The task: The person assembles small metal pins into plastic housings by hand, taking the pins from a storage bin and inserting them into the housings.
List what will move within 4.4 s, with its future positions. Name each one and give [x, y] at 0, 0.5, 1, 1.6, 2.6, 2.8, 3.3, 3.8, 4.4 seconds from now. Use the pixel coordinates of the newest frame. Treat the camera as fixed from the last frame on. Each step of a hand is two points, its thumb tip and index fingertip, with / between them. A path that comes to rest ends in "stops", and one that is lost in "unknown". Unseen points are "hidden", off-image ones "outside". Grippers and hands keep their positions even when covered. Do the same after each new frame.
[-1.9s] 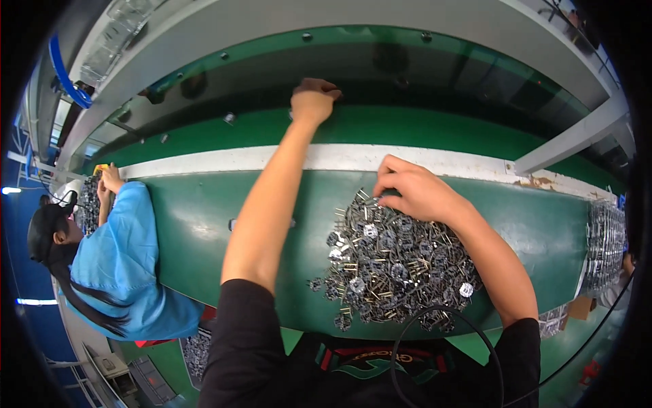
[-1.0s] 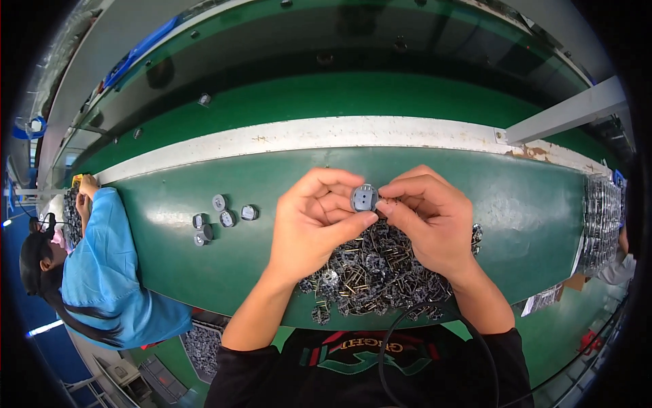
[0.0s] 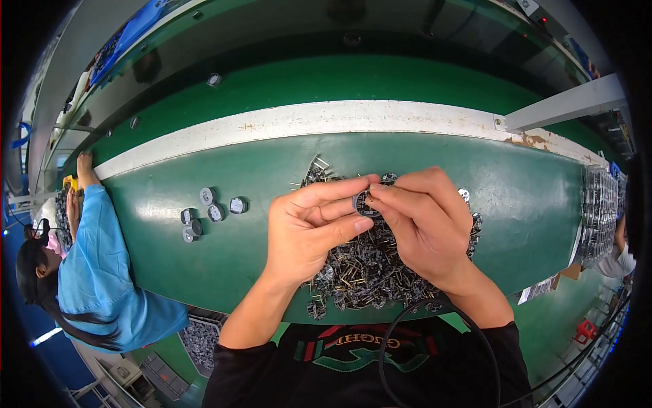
gray plastic housing: [363, 203] [287, 46] hidden hidden hidden hidden hidden hidden hidden
black disc with metal pins: [373, 202] [291, 46] hidden hidden hidden hidden hidden hidden hidden
gray plastic housing: [214, 80] [237, 72] [249, 69] [365, 192] [370, 212] [365, 208] [266, 35] hidden hidden
black disc with metal pins: hidden hidden hidden [383, 191] [375, 205] [367, 198] [270, 35] hidden hidden
black disc with metal pins: hidden hidden hidden hidden hidden hidden hidden [454, 174] [424, 192]
left hand: [363, 224]/[362, 180] [290, 45]/[287, 39] [253, 64]/[249, 54] [355, 200]/[358, 154] [369, 228]/[362, 189] [364, 214]/[360, 182] [268, 33]/[264, 31] [239, 187]/[237, 167] [228, 202]/[237, 181]
right hand: [376, 201]/[379, 189] [387, 156]/[370, 145] [363, 151]/[340, 143] [385, 200]/[390, 180] [381, 200]/[388, 191] [381, 198]/[380, 185] [461, 173]/[453, 161] [455, 175]/[456, 169] [428, 187]/[419, 181]

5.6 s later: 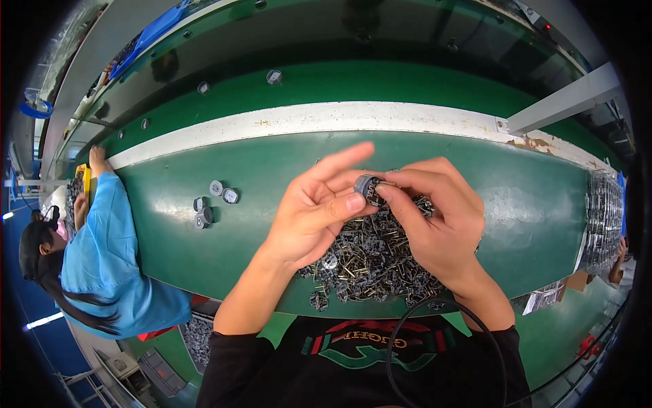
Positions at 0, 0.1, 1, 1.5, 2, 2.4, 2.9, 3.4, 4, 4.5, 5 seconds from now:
gray plastic housing: [367, 188] [369, 190] [316, 25] hidden hidden hidden hidden hidden hidden hidden hidden
black disc with metal pins: [377, 192] [377, 191] [319, 27] hidden hidden hidden hidden hidden hidden hidden hidden
gray plastic housing: hidden hidden hidden hidden hidden hidden hidden [387, 175] [390, 210] [382, 211] [376, 208]
black disc with metal pins: hidden hidden [421, 171] [424, 174] [404, 118] [382, 73] [451, 132] [426, 158] [410, 217] [391, 210] [381, 206]
left hand: [357, 191]/[370, 160] [356, 199]/[369, 162] [316, 26]/[311, 24] [319, 63]/[299, 47] [353, 50]/[358, 40] [372, 66]/[375, 61] [393, 48]/[379, 42] [389, 193]/[396, 154] [380, 230]/[391, 190] [380, 232]/[388, 188] [378, 225]/[385, 191]
right hand: [385, 186]/[390, 175] [389, 187]/[392, 178] [431, 170]/[421, 158] [427, 169]/[430, 167] [423, 164]/[428, 156] [388, 83]/[386, 54] [444, 136]/[444, 119] [437, 171]/[431, 154] [401, 232]/[416, 212] [405, 215]/[408, 203] [392, 212]/[395, 200]

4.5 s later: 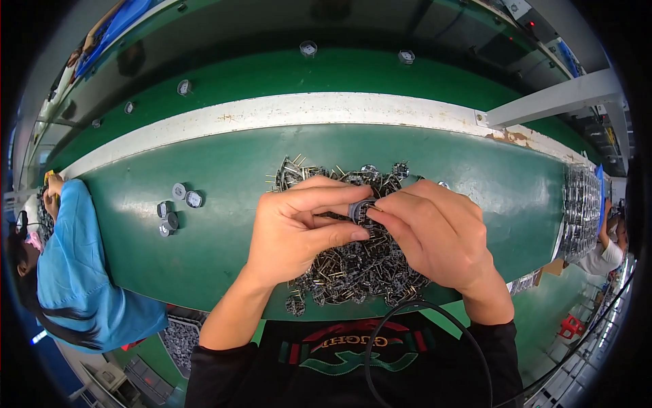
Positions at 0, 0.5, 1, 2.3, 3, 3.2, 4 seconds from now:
gray plastic housing: [406, 57] [406, 57] [406, 57] [406, 57] [406, 57] [406, 57] [454, 148]
gray plastic housing: [359, 212] [351, 209] [393, 29] hidden hidden hidden hidden
black disc with metal pins: [369, 211] [357, 207] [396, 31] hidden hidden hidden hidden
gray plastic housing: [308, 48] [308, 48] hidden [447, 167] [364, 34] hidden hidden
black disc with metal pins: hidden hidden hidden [427, 170] [366, 35] hidden hidden
black disc with metal pins: hidden hidden hidden hidden [396, 173] [418, 155] [441, 153]
left hand: [356, 234]/[364, 187] [354, 226]/[361, 190] [389, 25]/[384, 21] [414, 186]/[433, 155] [363, 33]/[357, 23] [400, 45]/[403, 27] [433, 163]/[437, 137]
right hand: [384, 217]/[388, 205] [368, 212]/[372, 201] [425, 178]/[422, 164] [437, 172]/[444, 164] [398, 170]/[397, 158] [419, 155]/[420, 153] [449, 147]/[454, 138]

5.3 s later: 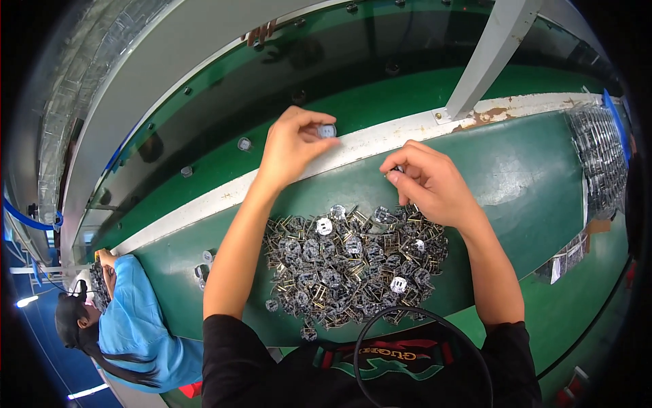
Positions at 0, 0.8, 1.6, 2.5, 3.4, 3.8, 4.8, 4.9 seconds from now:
gray plastic housing: [326, 132] [349, 199] hidden hidden hidden hidden hidden hidden
black disc with metal pins: [395, 170] [365, 194] hidden hidden hidden hidden hidden hidden
gray plastic housing: [244, 144] [244, 144] [288, 125] [296, 220] [303, 238] [271, 176] hidden hidden
black disc with metal pins: hidden hidden hidden [356, 222] [340, 228] [289, 168] hidden hidden
gray plastic housing: [186, 171] [186, 171] [186, 171] [186, 171] [186, 171] [186, 171] [280, 136] [267, 174]
black disc with metal pins: hidden hidden hidden hidden hidden hidden [360, 188] [340, 195]
left hand: [330, 145]/[331, 123] [362, 200]/[363, 173] [291, 137]/[292, 118] [324, 229]/[317, 197] [345, 244]/[340, 207] [278, 173]/[280, 158] [304, 134]/[312, 122] [299, 155]/[316, 148]
right hand: [397, 178]/[389, 181] [375, 193]/[361, 180] [388, 217]/[365, 208] [365, 215]/[362, 206] [344, 227]/[338, 218] [401, 157]/[381, 142] [362, 188]/[360, 179] [344, 194]/[343, 184]

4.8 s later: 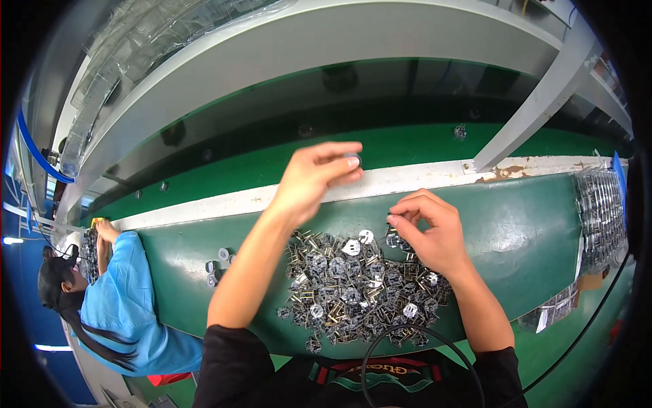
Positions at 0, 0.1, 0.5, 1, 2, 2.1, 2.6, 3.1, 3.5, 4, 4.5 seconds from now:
gray plastic housing: [354, 160] [355, 192] [340, 241] [335, 250] [342, 228] [329, 190] hidden hidden hidden hidden hidden
black disc with metal pins: [392, 218] [379, 222] [361, 236] [360, 242] [357, 221] [338, 184] hidden hidden hidden hidden hidden
gray plastic housing: hidden hidden hidden hidden hidden hidden hidden [311, 209] [345, 252] [346, 259] [313, 187]
black disc with metal pins: hidden hidden hidden hidden hidden hidden [393, 235] [378, 239] [360, 257] [351, 258] [317, 187]
left hand: [350, 159]/[356, 149] [345, 178]/[360, 174] [335, 237]/[351, 216] [343, 241]/[354, 224] [346, 225]/[349, 208] [327, 185]/[327, 174] [268, 138]/[265, 122] [312, 218]/[305, 194] [343, 265]/[339, 233] [349, 274]/[345, 246] [307, 190]/[308, 178]
right hand: [393, 219]/[394, 211] [381, 221]/[384, 212] [367, 234]/[369, 227] [366, 241]/[369, 238] [382, 230]/[368, 219] [401, 218]/[385, 206] [401, 233]/[394, 227] [388, 237]/[372, 227] [366, 260]/[359, 252] [353, 255]/[350, 249] [402, 218]/[391, 202]

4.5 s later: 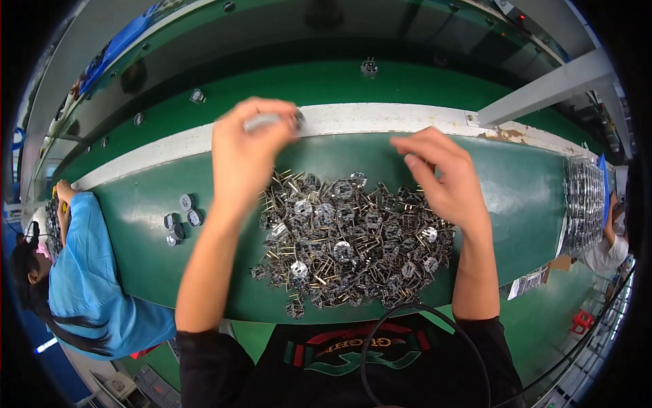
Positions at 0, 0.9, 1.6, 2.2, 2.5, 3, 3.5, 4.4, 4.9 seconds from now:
gray plastic housing: [197, 96] [258, 114] [364, 191] [339, 168] hidden hidden hidden hidden hidden
black disc with metal pins: hidden [358, 184] [363, 197] [341, 171] hidden hidden hidden hidden hidden
gray plastic housing: [139, 119] [139, 119] [139, 119] [139, 119] [139, 119] [181, 101] [317, 198] [248, 86] hidden
black disc with metal pins: hidden hidden hidden hidden hidden [387, 180] [365, 202] [261, 87] hidden
left hand: [287, 124]/[289, 110] [264, 115]/[263, 100] [343, 202]/[351, 173] [324, 159]/[325, 139] [245, 66]/[243, 64] [191, 105]/[197, 85] [328, 211]/[317, 175] [258, 88]/[256, 78] [200, 117]/[195, 115]
right hand: [403, 165]/[391, 145] [372, 191]/[373, 179] [373, 194]/[378, 188] [390, 183]/[381, 171] [385, 187]/[373, 179] [396, 177]/[382, 173] [367, 203]/[367, 189] [402, 177]/[388, 167] [371, 191]/[372, 180]

